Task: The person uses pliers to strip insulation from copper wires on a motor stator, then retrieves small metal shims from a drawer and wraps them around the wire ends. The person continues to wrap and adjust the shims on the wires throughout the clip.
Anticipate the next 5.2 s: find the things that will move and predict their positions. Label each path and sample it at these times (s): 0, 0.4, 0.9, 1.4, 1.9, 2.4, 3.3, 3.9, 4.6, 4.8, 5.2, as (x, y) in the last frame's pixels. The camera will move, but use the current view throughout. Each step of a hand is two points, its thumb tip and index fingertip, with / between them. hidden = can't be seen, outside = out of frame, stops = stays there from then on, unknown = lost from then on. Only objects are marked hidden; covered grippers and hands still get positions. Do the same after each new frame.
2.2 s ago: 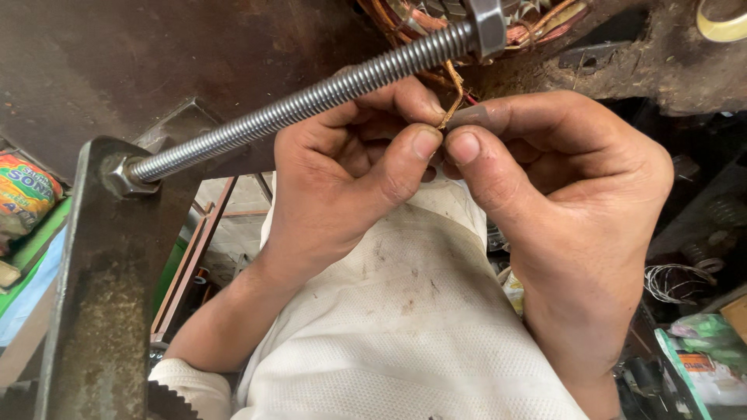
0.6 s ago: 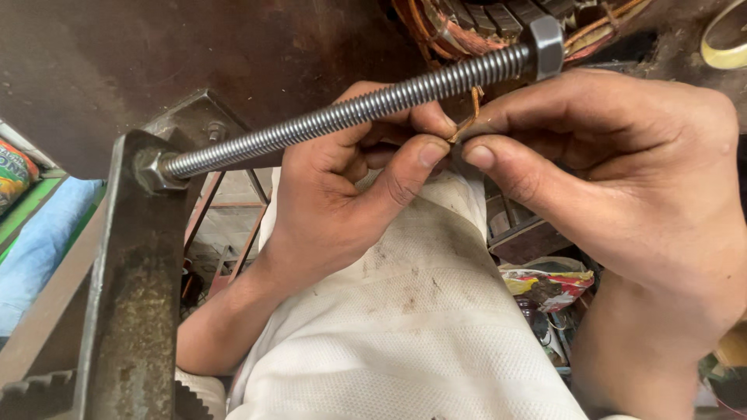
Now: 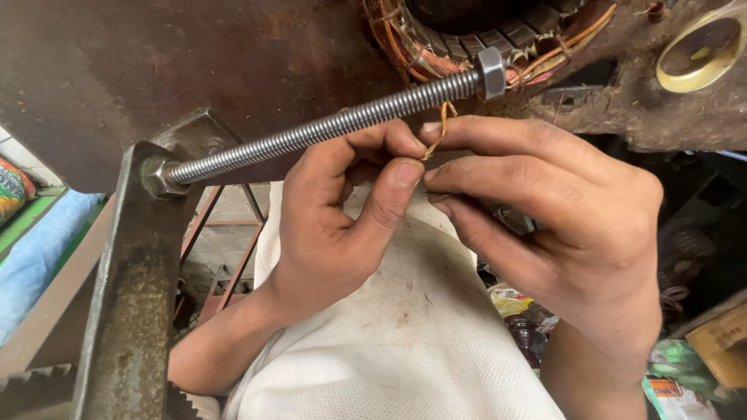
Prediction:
steel razor blade: (437, 196) (430, 197) (453, 195) (478, 196) (436, 160) (409, 158) (392, 161) (537, 119) (661, 5) stops
copper lead wire with orange sleeve: (434, 145) (433, 147) (427, 148) (437, 152) (431, 150) (411, 139) (398, 138) (419, 142) (437, 115) (440, 104) (445, 129)
left hand: (409, 175)/(406, 154) (408, 153)/(396, 133) (413, 165)/(397, 127) (422, 167)/(411, 138) (410, 176)/(397, 147) (393, 180)/(389, 155) (381, 186)/(376, 169) (318, 145)/(309, 106) (416, 139)/(454, 131) (428, 138)/(461, 119) (432, 119)/(463, 100)
right hand: (447, 195)/(450, 164) (436, 191)/(439, 165) (449, 194)/(460, 169) (477, 207)/(495, 184) (437, 169)/(463, 170) (421, 166)/(436, 161) (407, 168)/(416, 151) (535, 138)/(560, 125) (534, 120)/(591, 111) (423, 148)/(464, 154) (448, 129)/(463, 139)

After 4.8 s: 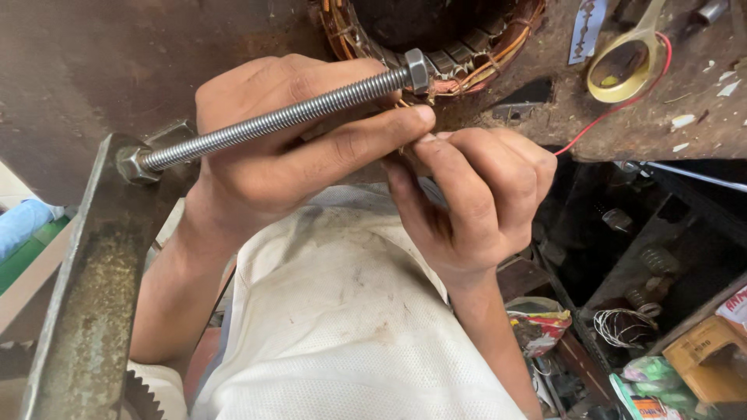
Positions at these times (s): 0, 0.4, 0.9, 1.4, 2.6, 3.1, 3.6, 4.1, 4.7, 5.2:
copper lead wire with orange sleeve: (405, 107) (411, 129) (397, 111) (411, 127) (401, 140) (393, 113) (417, 115) (421, 125) (400, 120) (382, 115)
left hand: (393, 134)/(419, 115) (397, 118)/(421, 99) (404, 133)/(421, 115) (388, 123)/(415, 96) (392, 133)/(399, 100) (385, 133)/(405, 121) (373, 124)/(397, 100) (379, 137)/(395, 112) (368, 129)/(381, 109) (351, 127)/(362, 92)
right hand: (393, 149)/(427, 150) (416, 132)/(426, 136) (413, 133)/(425, 132) (414, 127)/(463, 112) (427, 143)/(452, 121) (423, 143)/(440, 131) (437, 146)/(457, 141) (461, 149)/(487, 148) (392, 115)/(405, 119) (384, 117)/(398, 110)

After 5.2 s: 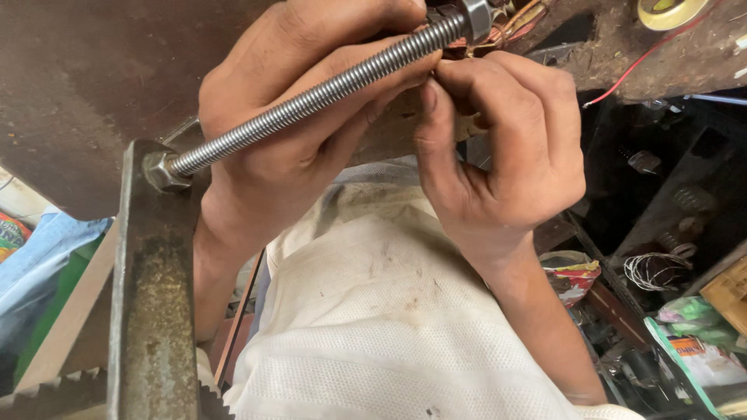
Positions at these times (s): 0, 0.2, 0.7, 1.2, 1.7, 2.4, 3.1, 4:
copper lead wire with orange sleeve: (433, 73) (434, 75) (438, 78) (432, 80) (437, 80) (421, 58) (457, 71) (420, 47)
left hand: (401, 91)/(419, 46) (397, 100)/(425, 45) (377, 78)/(407, 26) (394, 68)/(416, 37) (416, 59)/(427, 41) (437, 77)/(476, 58) (450, 65)/(485, 31) (455, 168)/(461, 120)
right hand: (434, 76)/(456, 65) (432, 77)/(452, 80) (448, 91)/(461, 71) (436, 69)/(465, 60) (461, 94)/(498, 75) (455, 78)/(542, 27) (489, 72)/(581, 32) outside

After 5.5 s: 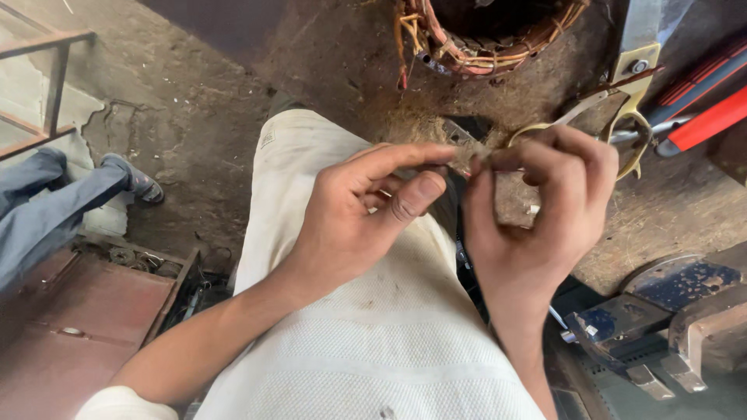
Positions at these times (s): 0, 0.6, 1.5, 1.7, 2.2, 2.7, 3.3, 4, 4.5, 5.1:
steel razor blade: (476, 157) (410, 130) (431, 68) (419, 71) (339, 68) (368, 48) (375, 65) (420, 99) (398, 74) (336, 80)
copper lead wire with orange sleeve: (414, 37) (414, 37) (398, 35) (387, 37) (386, 34) (388, 28) (391, 37) (374, 20) (370, 36) (376, 29)
left hand: (431, 193)/(441, 161) (386, 164)/(363, 108) (379, 80)/(340, 26) (355, 73)/(336, 39) (327, 90)/(346, 67) (343, 102)/(357, 52) (346, 108)/(367, 63) (363, 115)/(333, 23) (364, 74)/(353, 36) (309, 74)/(353, 44)
right hand: (484, 155)/(510, 152) (430, 147)/(447, 126) (430, 75)/(446, 70) (426, 77)/(442, 67) (373, 82)/(367, 61) (380, 65)/(378, 40) (382, 75)/(383, 41) (426, 117)/(443, 109) (403, 100)/(427, 81) (351, 87)/(369, 66)

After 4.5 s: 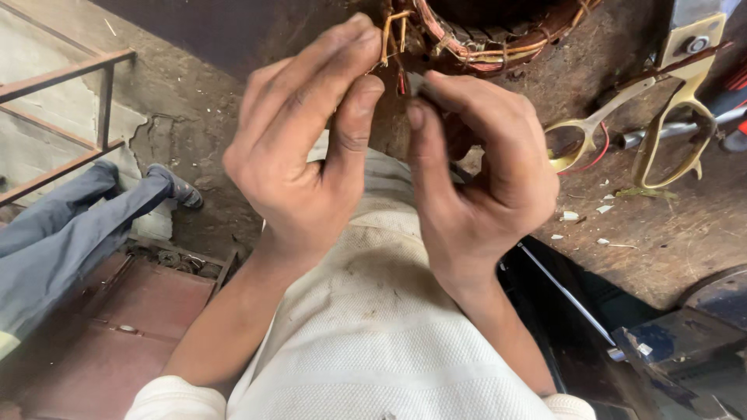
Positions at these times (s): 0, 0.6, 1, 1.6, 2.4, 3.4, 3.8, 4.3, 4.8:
steel razor blade: (417, 85) (349, 96) (483, 101) (464, 115) (476, 112) (539, 137) (536, 152) (532, 122) (554, 117)
copper lead wire with orange sleeve: (385, 47) (391, 40) (401, 45) (405, 60) hidden (509, 82) (512, 90) (486, 84) (487, 94)
left hand: (380, 87)/(367, 48) (322, 93)/(367, 57) (309, 49)/(316, 5) (368, 83)/(379, 63) (461, 92)/(482, 65) (501, 55)/(518, 23) (483, 85)/(514, 51) (467, 91)/(480, 68) (464, 102)/(485, 79)
right hand: (424, 111)/(448, 90) (368, 101)/(384, 79) (481, 113)/(502, 109) (461, 127)/(476, 109) (484, 126)/(483, 108) (528, 120)/(550, 146) (520, 133)/(550, 156) (520, 107)/(545, 136) (541, 115)/(558, 145)

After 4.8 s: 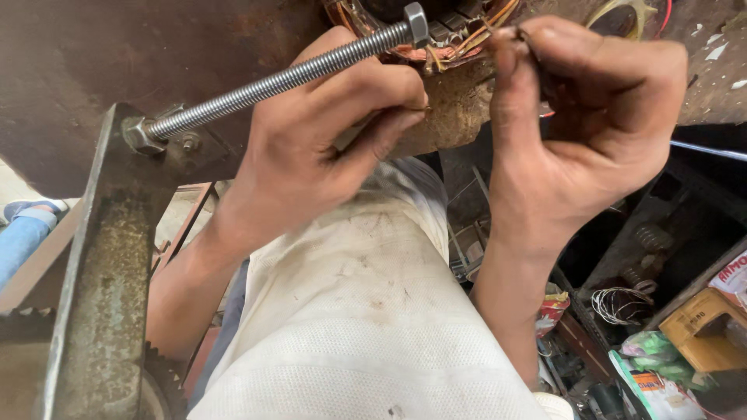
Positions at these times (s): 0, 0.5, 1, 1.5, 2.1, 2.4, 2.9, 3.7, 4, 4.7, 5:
steel razor blade: (526, 44) (509, 132) (391, 104) (431, 108) (363, 133) (357, 127) (374, 106) (391, 103) (379, 121) (336, 91) (338, 99)
copper lead wire with orange sleeve: (426, 103) (392, 86) (391, 86) (371, 90) (363, 102) (364, 100) (367, 91) (366, 104) (365, 104) hidden hidden
left hand: (417, 117)/(409, 101) (392, 136)/(391, 126) (373, 135)/(343, 125) (381, 121)/(350, 111) (354, 151)/(345, 148) (354, 150)/(341, 144) (353, 138)/(331, 131) (351, 146)/(331, 127) (386, 142)/(337, 103) (345, 120)/(352, 100) (345, 117)/(352, 101)
right hand: (512, 53)/(552, 67) (497, 126)/(530, 123) (402, 110)/(421, 97) (430, 124)/(451, 113) (382, 130)/(388, 114) (375, 132)/(382, 112) (376, 116)/(386, 95) (405, 112)/(414, 85) (394, 107)/(402, 84) (358, 94)/(348, 80) (349, 91)/(341, 78)

